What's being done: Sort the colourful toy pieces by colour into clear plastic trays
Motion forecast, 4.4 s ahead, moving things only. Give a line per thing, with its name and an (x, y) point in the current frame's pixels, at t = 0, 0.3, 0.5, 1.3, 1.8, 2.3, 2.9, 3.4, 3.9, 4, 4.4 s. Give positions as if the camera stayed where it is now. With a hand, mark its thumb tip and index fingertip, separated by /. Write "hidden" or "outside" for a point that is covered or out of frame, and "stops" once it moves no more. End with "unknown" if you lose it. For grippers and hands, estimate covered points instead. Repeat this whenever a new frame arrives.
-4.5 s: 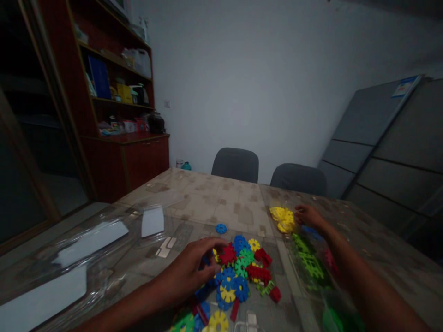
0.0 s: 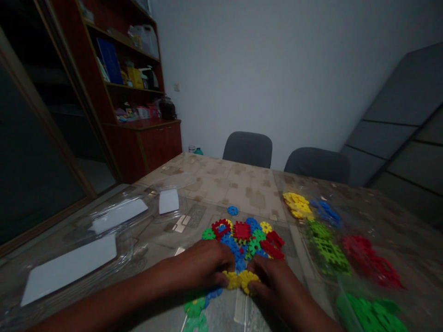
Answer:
yellow toy gears: (242, 280) (250, 266) (243, 268) (301, 201) (296, 199) hidden hidden hidden hidden hidden hidden
blue toy gears: hidden hidden hidden (230, 250) (230, 250) (230, 250) (230, 250) (231, 249) (247, 257) (246, 260) (244, 262)
left hand: (224, 285)/(227, 280) (229, 263)/(225, 261) (237, 279)/(232, 268) (226, 245)/(230, 247) (209, 240)/(217, 233) (199, 259)/(218, 241) (208, 267)/(216, 261) (211, 257)/(220, 253) (234, 287)/(231, 268) (237, 300)/(236, 270) (234, 310)/(235, 275)
right hand: (256, 286)/(253, 285) (256, 267)/(258, 271) (249, 271)/(249, 268) (303, 197)/(303, 197) (288, 221)/(281, 218) (260, 288)/(248, 269) (246, 266)/(242, 263) (235, 254)/(228, 251) (256, 253)/(250, 249) (255, 260)/(248, 252) (253, 274)/(245, 260)

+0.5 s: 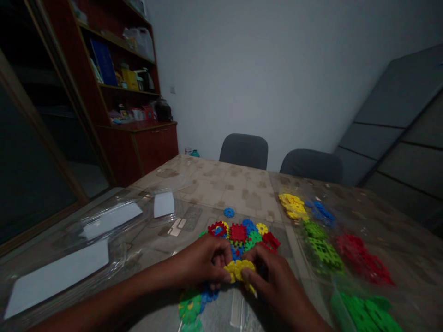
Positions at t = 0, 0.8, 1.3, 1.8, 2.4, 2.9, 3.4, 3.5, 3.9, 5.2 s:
yellow toy gears: (239, 270) (297, 202) (290, 200) hidden hidden hidden hidden hidden hidden hidden
blue toy gears: hidden (227, 253) (227, 253) (227, 253) (227, 253) (227, 251) (243, 260) (242, 262) (240, 265) (240, 258)
left hand: (233, 282)/(228, 271) (222, 248)/(226, 250) (205, 243)/(213, 235) (195, 262)/(214, 244) (204, 271)/(212, 264) (207, 260)/(216, 256) (231, 290)/(227, 270) (233, 303)/(232, 272) (231, 313)/(232, 278) (233, 261)/(231, 251)
right hand: (246, 273)/(245, 270) (298, 198)/(298, 198) (283, 222)/(277, 219) (257, 290)/(245, 271) (243, 269)/(238, 265) (231, 257)/(225, 253) (252, 255)/(246, 251) (252, 262)/(245, 254) (249, 276)/(242, 262) (246, 259)/(244, 260)

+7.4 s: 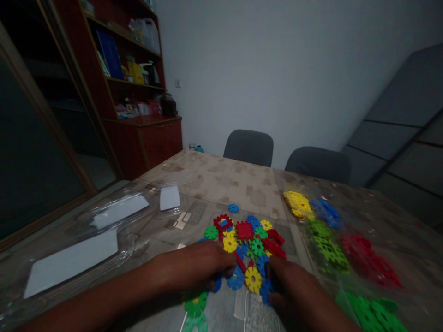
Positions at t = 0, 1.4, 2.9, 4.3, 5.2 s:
blue toy gears: (235, 279) (235, 276) (227, 261) (227, 261) (234, 253)
single yellow toy gear: (253, 279) (253, 279) (250, 294) (253, 304) (253, 304)
left hand: (213, 285)/(225, 282) (226, 296)/(234, 270) (207, 274)/(223, 266) (202, 272)/(221, 262) (221, 259)/(219, 247)
right hand: (278, 297)/(266, 278) (267, 281)/(253, 269) (241, 267)/(236, 250) (241, 273)/(235, 261) (236, 262)/(232, 252)

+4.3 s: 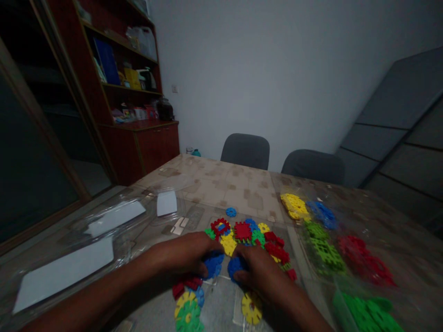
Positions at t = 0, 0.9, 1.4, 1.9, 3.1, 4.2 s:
blue toy gears: (225, 266) (232, 258) (236, 248) (321, 203) (322, 213) hidden
left hand: (201, 278)/(219, 267) (219, 264)/(217, 252) (234, 258)/(226, 241) (232, 246)/(227, 242) (189, 286)/(200, 266) (181, 272)/(190, 271)
right hand: (239, 278)/(233, 266) (234, 267)/(230, 257) (234, 251)/(229, 243) (317, 203)/(315, 201) (215, 317)/(215, 315) (258, 283)/(250, 286)

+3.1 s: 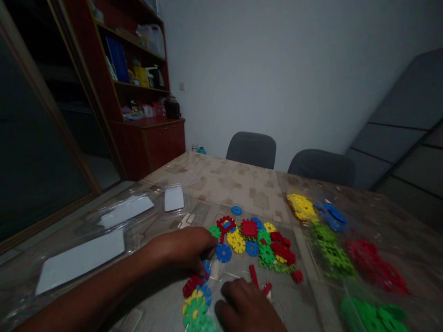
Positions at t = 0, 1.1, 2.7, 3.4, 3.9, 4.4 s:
red toy sticks: (255, 279) (250, 282) (259, 274) (266, 288) (248, 273) (259, 254)
left hand: (196, 280)/(207, 262) (189, 266)/(198, 265) unknown
right hand: (220, 312)/(221, 310) (264, 282)/(255, 284) (256, 259)/(248, 264) (252, 258)/(249, 270) (252, 279)/(238, 268) (251, 253)/(250, 264)

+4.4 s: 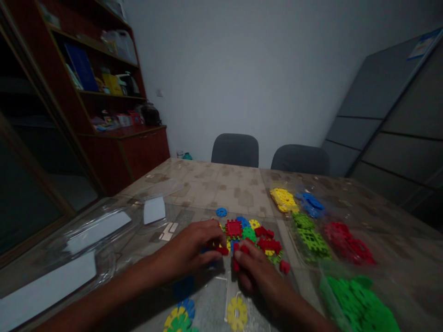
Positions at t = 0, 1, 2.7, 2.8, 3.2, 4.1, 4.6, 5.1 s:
red toy sticks: (239, 253) (358, 220) hidden hidden hidden hidden hidden hidden
left hand: (222, 255)/(222, 255) (216, 231)/(222, 234) (200, 242)/(211, 241) (202, 240)/(212, 239) (218, 243)/(218, 243) (212, 246)/(216, 239) (208, 248)/(213, 236) (210, 242)/(213, 238)
right hand: (233, 253)/(234, 264) (347, 219)/(345, 221) unknown

